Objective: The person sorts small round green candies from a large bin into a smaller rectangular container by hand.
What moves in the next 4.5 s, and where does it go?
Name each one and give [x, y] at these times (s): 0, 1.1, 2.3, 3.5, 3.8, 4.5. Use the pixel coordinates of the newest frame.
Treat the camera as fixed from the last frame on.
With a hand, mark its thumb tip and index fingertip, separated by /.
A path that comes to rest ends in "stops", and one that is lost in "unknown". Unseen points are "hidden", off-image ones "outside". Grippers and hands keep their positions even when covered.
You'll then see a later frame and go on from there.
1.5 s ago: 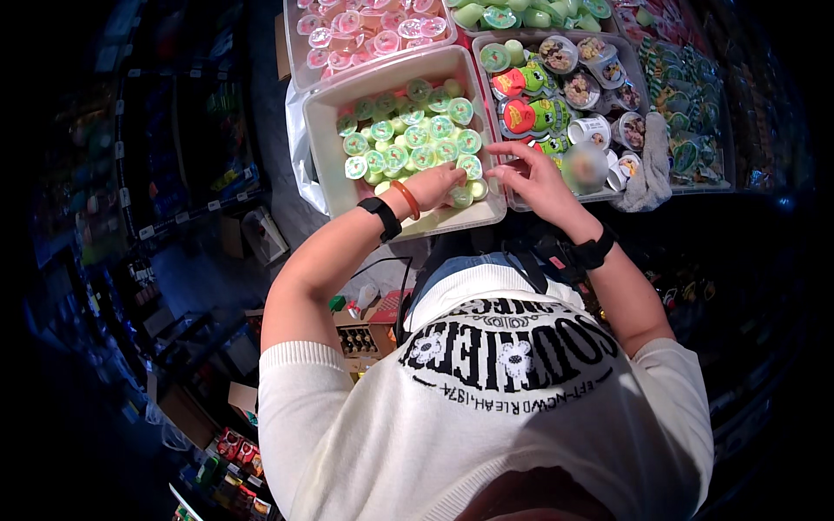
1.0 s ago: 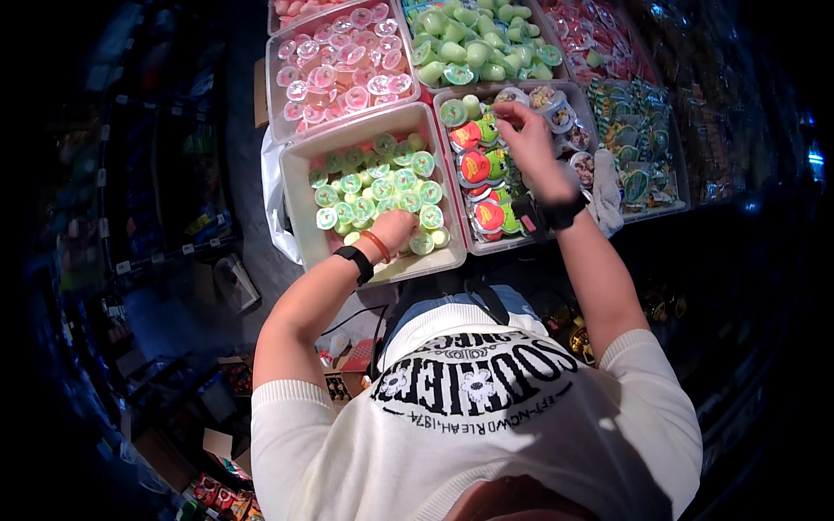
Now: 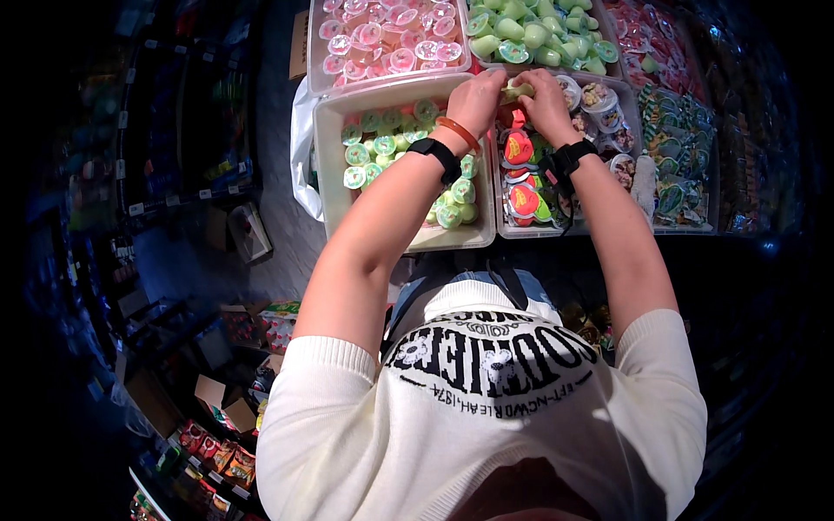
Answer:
green jelly cup: [517, 91] [524, 151] [511, 150] hidden hidden [426, 109]
left hand: [500, 92]/[498, 85] [449, 108]/[448, 110] [455, 121]/[446, 123] [461, 111]/[451, 109] [458, 110]/[451, 109] [403, 135]/[401, 130]
right hand: [520, 98]/[519, 83] [525, 159]/[532, 144] [509, 160]/[514, 144] [504, 167]/[496, 159] [537, 61]/[547, 42] [523, 60]/[498, 26]

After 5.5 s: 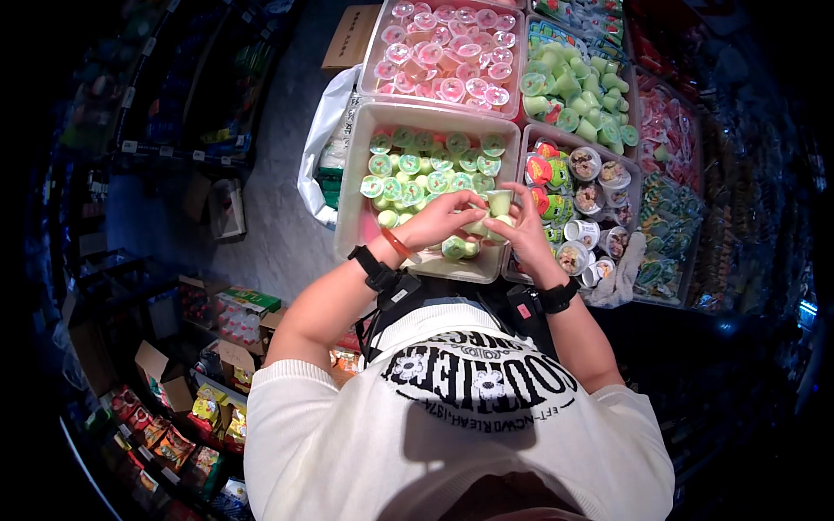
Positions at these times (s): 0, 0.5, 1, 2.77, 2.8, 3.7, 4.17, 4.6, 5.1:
green jelly cup: [477, 224] [408, 167] hidden [414, 154] [415, 153] hidden hidden hidden hidden
green jelly cup: [499, 202] [495, 211] [499, 211] [496, 213] [496, 213] [493, 212] [462, 203] [394, 136] hidden
green jelly cup: [500, 228] [495, 239] [499, 240] [495, 243] [495, 242] [493, 242] [459, 229] [468, 226] [468, 236]
left hand: [482, 213]/[487, 206] [414, 182]/[410, 179] [435, 146]/[428, 144] [404, 149]/[401, 143] [406, 149]/[402, 143] [437, 143]/[429, 140] [456, 199]/[457, 193] [378, 134]/[377, 129] [377, 131]/[377, 133]
right hand: [485, 220]/[502, 187] [495, 222]/[499, 199] [503, 223]/[502, 199] [495, 228]/[499, 202] [495, 228]/[499, 202] [492, 223]/[495, 200] [462, 218]/[481, 183] [463, 221]/[469, 199] [466, 218]/[463, 210]

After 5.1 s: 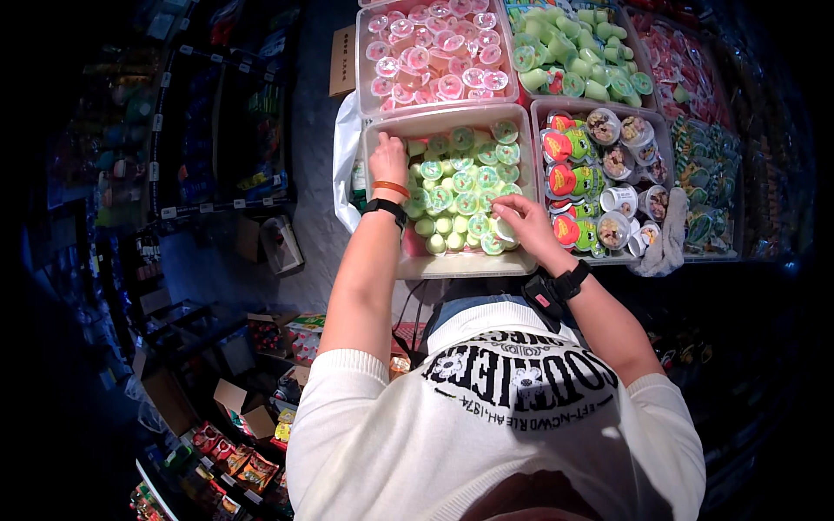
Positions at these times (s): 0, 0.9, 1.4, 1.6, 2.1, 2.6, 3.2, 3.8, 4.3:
green jelly cup: hidden hidden hidden hidden hidden hidden hidden [564, 186] [430, 218]
green jelly cup: hidden hidden hidden hidden hidden hidden [561, 93] [560, 210] [560, 213]
left hand: [395, 146]/[395, 147] [430, 172]/[419, 153] [409, 153]/[406, 153] [410, 149]/[408, 142] [523, 108]/[509, 60] [541, 88]/[519, 36] [579, 124]/[548, 70] [560, 229]/[554, 179] [444, 228]/[439, 220]
right hand: [496, 212]/[492, 205] [491, 205]/[485, 201] [538, 166]/[526, 161] [574, 96]/[577, 85] [531, 56]/[530, 18] [553, 62]/[525, 34] [582, 117]/[573, 73] [580, 216]/[577, 169] [573, 210]/[571, 186]

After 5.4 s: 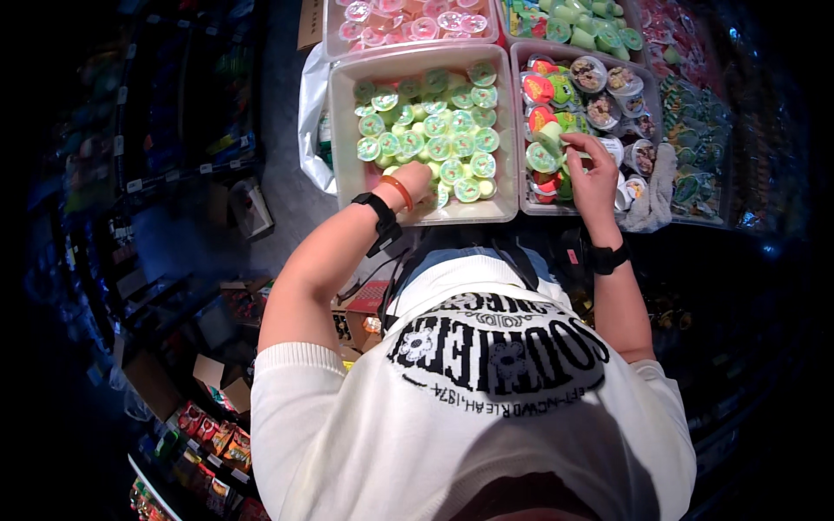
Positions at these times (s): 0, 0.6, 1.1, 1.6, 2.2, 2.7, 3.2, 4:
green jelly cup: [542, 156] [542, 156] [549, 146] [460, 170] [455, 169] [435, 165] [417, 99] [415, 104]
green jelly cup: [550, 137] [545, 138] [417, 177] [420, 178] [429, 175] hidden hidden hidden
left hand: [430, 198]/[418, 191] [539, 159]/[527, 146] [406, 166]/[405, 166] [412, 172]/[406, 174] [416, 173]/[413, 178] [431, 163]/[428, 162] [406, 98]/[404, 103] [402, 102]/[400, 107]
right hand: [572, 151]/[565, 137] [551, 143]/[552, 126] [555, 143]/[548, 129] [463, 170]/[457, 157] [457, 170]/[451, 156] [442, 175]/[436, 156] [453, 177]/[444, 166] [493, 153]/[484, 141]

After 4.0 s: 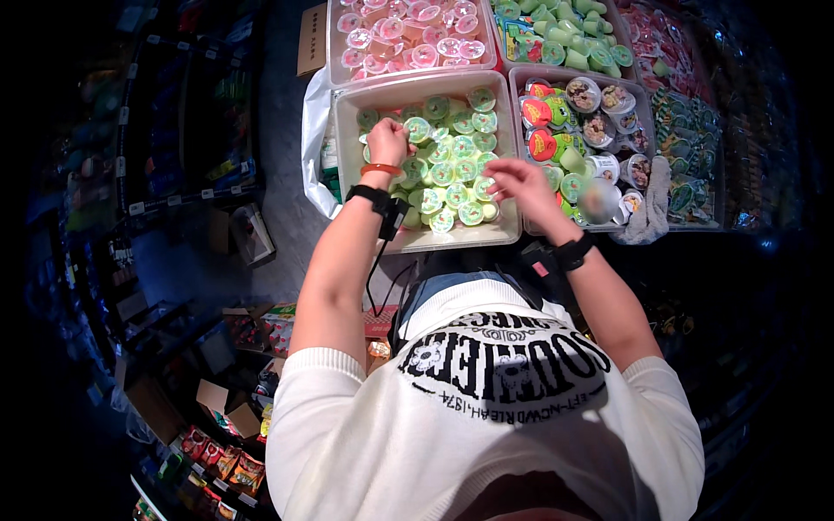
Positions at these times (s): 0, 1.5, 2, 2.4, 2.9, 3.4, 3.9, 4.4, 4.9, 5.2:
green jelly cup: [551, 177] [547, 175] [432, 172] [419, 179] hidden hidden hidden hidden hidden hidden
green jelly cup: [572, 160] [572, 160] [572, 160] [572, 160] [572, 160] [570, 159] [475, 162] [391, 171] hidden hidden
green jelly cup: [573, 188] [573, 188] [573, 188] [573, 188] [573, 188] [573, 188] [572, 189] [570, 190] [567, 181] [424, 212]
left hand: [405, 128]/[403, 134] [397, 177]/[391, 175] [397, 186]/[392, 183] [388, 185]/[392, 183] [390, 180]/[389, 181] [438, 158]/[434, 155] [568, 168]/[567, 162] [377, 193]/[376, 196] [376, 175]/[377, 178] [367, 164]/[366, 166]
right hand: [496, 177]/[486, 166] [552, 188]/[552, 161] [437, 184]/[435, 157] [428, 190]/[423, 168] [425, 195]/[422, 167] [569, 144]/[577, 131] [579, 188]/[583, 168] [575, 187]/[582, 180] [576, 180]/[582, 175] [436, 205]/[440, 202]

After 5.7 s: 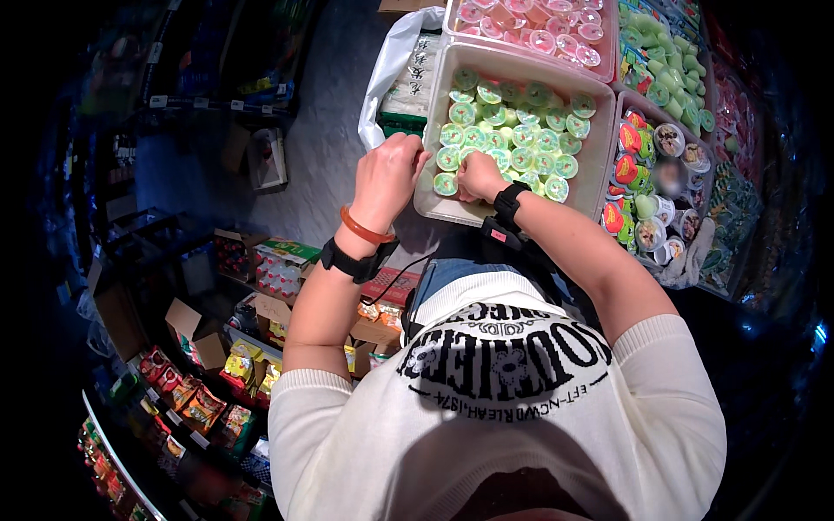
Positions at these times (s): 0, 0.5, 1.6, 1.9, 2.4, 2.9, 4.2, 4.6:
green jelly cup: [645, 206] [645, 206] [645, 206] [637, 201] [645, 196] [525, 192] hidden hidden
left hand: [427, 155]/[416, 155] [464, 193]/[460, 191] [454, 204]/[447, 195] [456, 202]/[442, 193] [441, 184]/[440, 174] [537, 211]/[553, 185] [473, 172]/[461, 165] [513, 159]/[498, 156]
right hand: [460, 183]/[461, 185] [536, 166]/[531, 171] [628, 218]/[621, 214] [641, 212]/[646, 203] [641, 203]/[653, 191] [529, 190]/[518, 186] [659, 101]/[674, 79] [645, 98]/[655, 63]

